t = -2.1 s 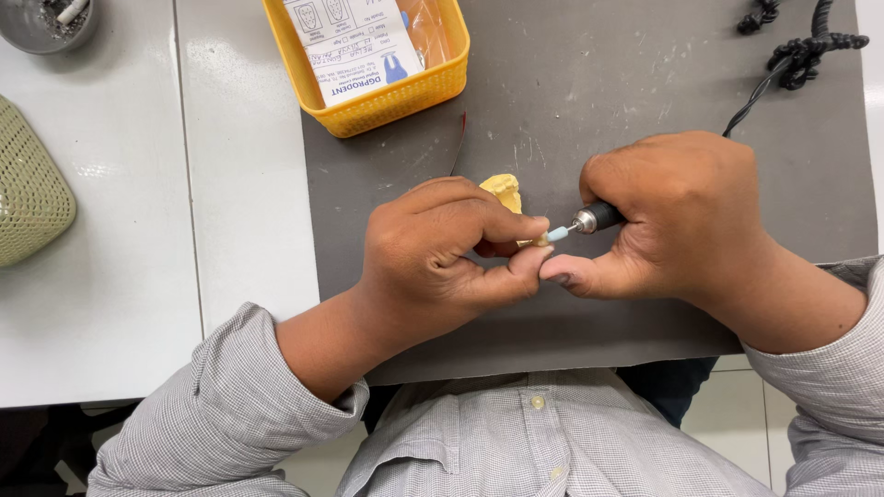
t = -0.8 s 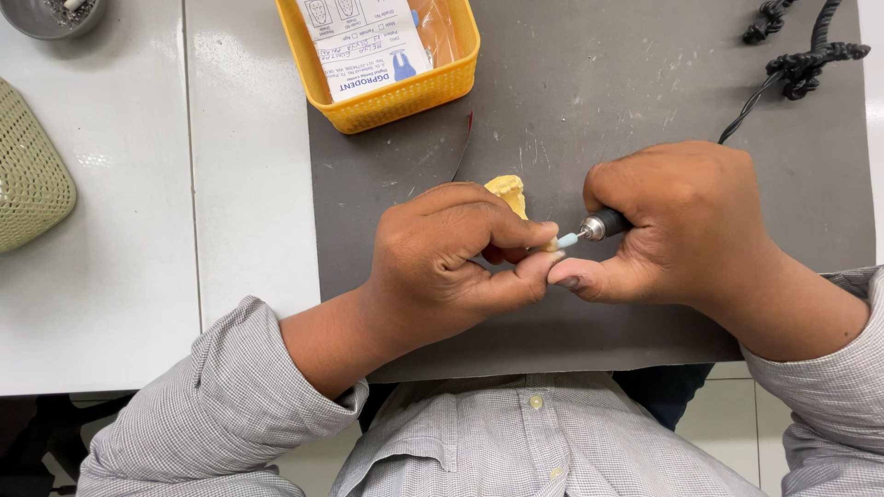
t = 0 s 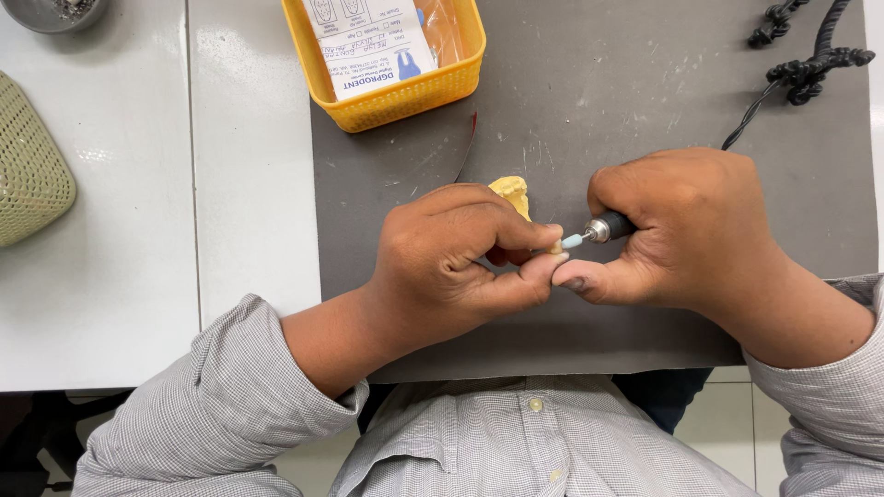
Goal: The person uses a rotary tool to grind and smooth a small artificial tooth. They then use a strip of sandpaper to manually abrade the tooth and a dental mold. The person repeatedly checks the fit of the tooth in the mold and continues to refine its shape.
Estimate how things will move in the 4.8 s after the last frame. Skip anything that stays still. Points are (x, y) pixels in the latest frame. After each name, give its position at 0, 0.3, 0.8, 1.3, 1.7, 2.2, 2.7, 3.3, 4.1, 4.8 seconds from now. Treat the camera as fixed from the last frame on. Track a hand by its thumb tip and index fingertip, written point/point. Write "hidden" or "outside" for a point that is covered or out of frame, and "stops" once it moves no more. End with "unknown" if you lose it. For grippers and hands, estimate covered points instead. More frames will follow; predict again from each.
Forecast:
black rotary tool: (619, 224) (621, 225) (621, 223) (619, 225) (620, 224) (619, 227) (617, 228) (675, 268) (668, 268) (635, 244)
small artificial tooth: (555, 247) (556, 248) (557, 247) (555, 248) (554, 248) (553, 250) (551, 245) (566, 241) (556, 252) (561, 275)
left hand: (558, 254)/(542, 237) (558, 256)/(542, 242) (561, 256)/(540, 242) (558, 256)/(541, 239) (558, 259)/(541, 239) (556, 257)/(539, 244) (556, 250)/(536, 240) (565, 264)/(572, 235) (556, 273)/(550, 242) (558, 292)/(543, 265)
right hand: (551, 279)/(631, 231) (552, 282)/(628, 230) (553, 280)/(628, 227) (551, 282)/(630, 231) (550, 279)/(629, 225) (550, 281)/(632, 231) (548, 276)/(629, 232) (575, 242)/(587, 222) (577, 244)/(597, 216) (549, 300)/(634, 240)

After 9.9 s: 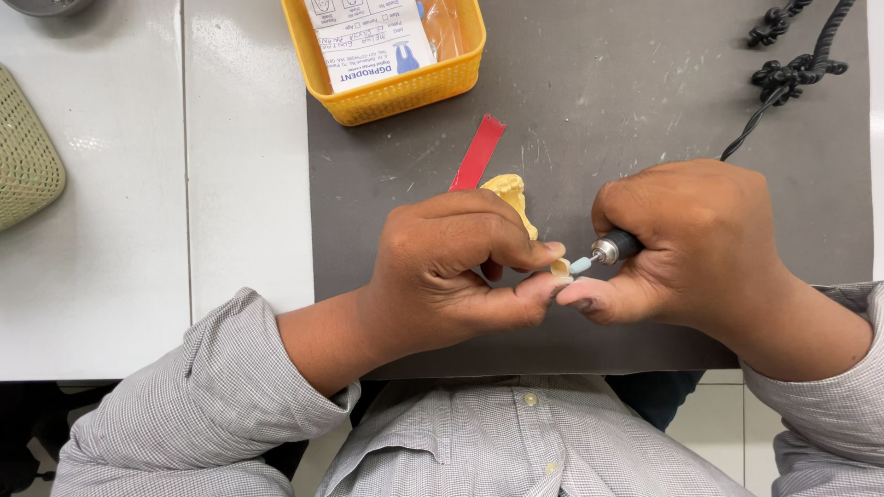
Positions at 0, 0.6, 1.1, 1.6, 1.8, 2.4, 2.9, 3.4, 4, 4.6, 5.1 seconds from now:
black rotary tool: (627, 242) (650, 117) (636, 124) (645, 127) stops
small artificial tooth: (559, 266) (530, 196) (549, 199) (544, 214) (564, 211) (631, 201) (555, 247) (561, 253) (576, 263) (571, 265) hidden
yellow dental mold: (510, 202) (510, 202) (510, 202) (510, 202) (510, 202) (498, 228) (520, 221) (524, 223) (527, 236) (527, 240) (521, 254)
left hand: (556, 283)/(538, 268) (531, 201)/(521, 200) (546, 208)/(546, 201) (544, 221)/(554, 212) (545, 233)/(556, 197) (513, 277)/(524, 213) (551, 277)/(554, 172) (550, 288)/(544, 180) (532, 299)/(530, 195) (541, 290)/(540, 194) (547, 334)/(535, 231)
right hand: (553, 301)/(627, 242) (624, 140)/(627, 103) (619, 141)/(623, 80) (558, 230)/(567, 210) (563, 222)/(575, 194) (635, 230)/(631, 208) (564, 269)/(566, 235) (580, 266)/(581, 237) (595, 271)/(581, 242) (590, 267)/(573, 249) (572, 296)/(581, 266)

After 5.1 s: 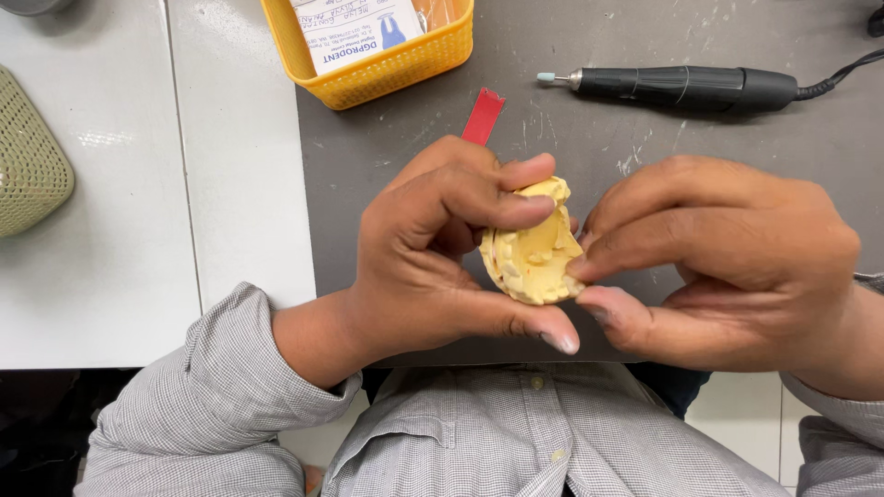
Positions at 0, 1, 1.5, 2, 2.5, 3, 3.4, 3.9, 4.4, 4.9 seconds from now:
yellow dental mold: (532, 246) (538, 290) (531, 285) (540, 256) (557, 241) (557, 234) (561, 236) (581, 256) stops
red and blue sandpaper strip: (479, 124) (479, 124) (479, 124) (479, 124) (479, 124) (479, 124) (519, 170) (595, 207) (595, 253) (602, 251)
left hand: (556, 338)/(542, 223) (564, 376)/(561, 274) (556, 374)/(551, 263) (563, 332)/(557, 224) (564, 279)/(564, 201) (491, 209)/(455, 163) (464, 186)/(455, 177) (528, 228)/(552, 216) (512, 251)/(594, 240) (524, 250)/(521, 259)
right hand: (587, 295)/(598, 260) (589, 330)/(590, 294) (589, 328)/(595, 292) (594, 291)/(591, 261) (574, 277)/(578, 251) (582, 262)/(578, 241) (582, 276)/(577, 241) (620, 201)/(632, 116) (602, 202)/(626, 182) (605, 191)/(646, 188)

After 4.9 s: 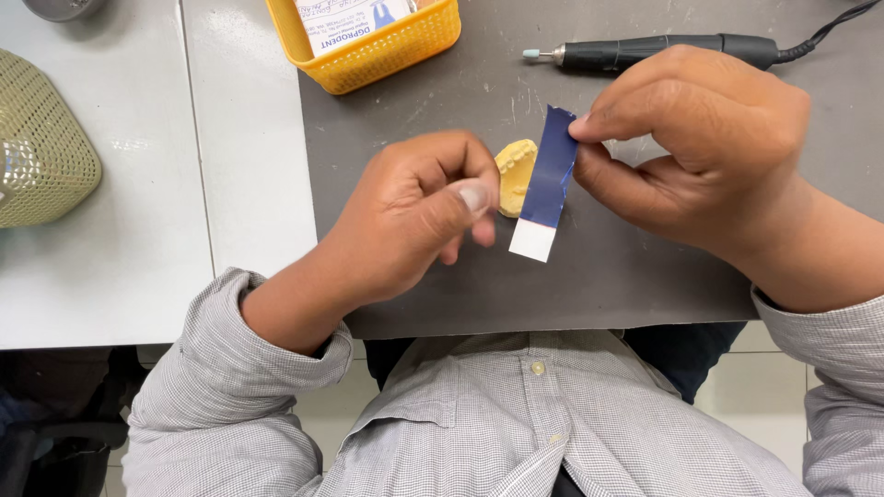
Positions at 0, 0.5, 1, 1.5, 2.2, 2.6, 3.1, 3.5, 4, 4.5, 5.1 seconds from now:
yellow dental mold: (519, 178) (519, 178) (527, 134) (532, 123) (537, 116) (540, 117) (537, 118) (535, 119) stops
red and blue sandpaper strip: (547, 184) (493, 144) (519, 134) (518, 140) (532, 137) (535, 147) stops
left hand: (485, 195)/(486, 206) (483, 177)/(459, 192) (490, 178)/(477, 166) (519, 196)/(516, 186) (515, 201)/(537, 164) (517, 211)/(533, 163) (513, 212)/(538, 160) (518, 210)/(533, 146) (511, 209)/(526, 151) stops
right hand: (559, 136)/(590, 126) (563, 230)/(518, 105) (558, 181)/(564, 84) (563, 178)/(571, 147) (556, 174)/(565, 152) (556, 174)/(567, 156) (552, 173)/(563, 156) (551, 174)/(566, 158) (554, 180)/(569, 159) (552, 178)/(563, 160) (552, 177)/(558, 157)

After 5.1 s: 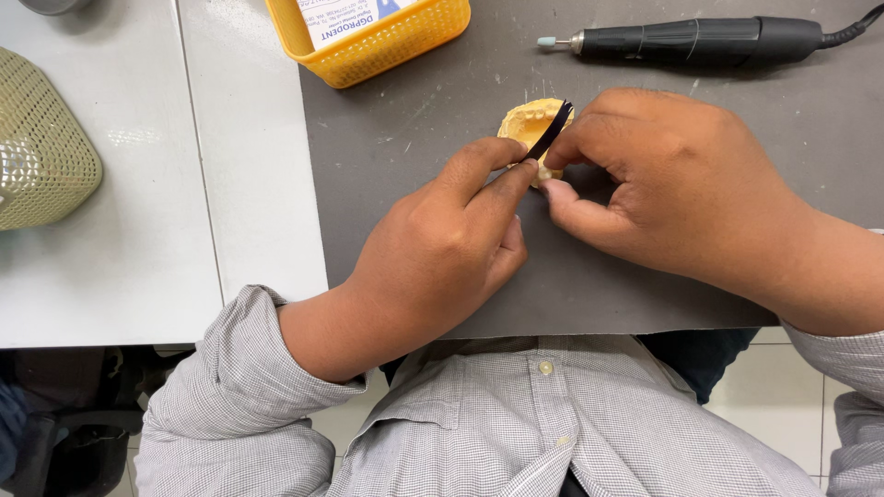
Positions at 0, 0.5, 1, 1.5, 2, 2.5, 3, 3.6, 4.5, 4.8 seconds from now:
left hand: (507, 224)/(529, 166) (509, 225)/(527, 171) (507, 225)/(529, 171) (510, 230)/(536, 161) (512, 232)/(538, 159) (512, 233)/(534, 161) (510, 235)/(525, 166) (508, 235)/(525, 165) (494, 230)/(472, 236) (500, 230)/(475, 239)
right hand: (559, 187)/(565, 164) (560, 195)/(567, 168) (565, 201)/(568, 175) (567, 205)/(570, 176) (553, 187)/(562, 161) (551, 184)/(557, 159) (547, 195)/(552, 176) (547, 183)/(551, 167) (533, 185)/(545, 172) (533, 185)/(542, 169)

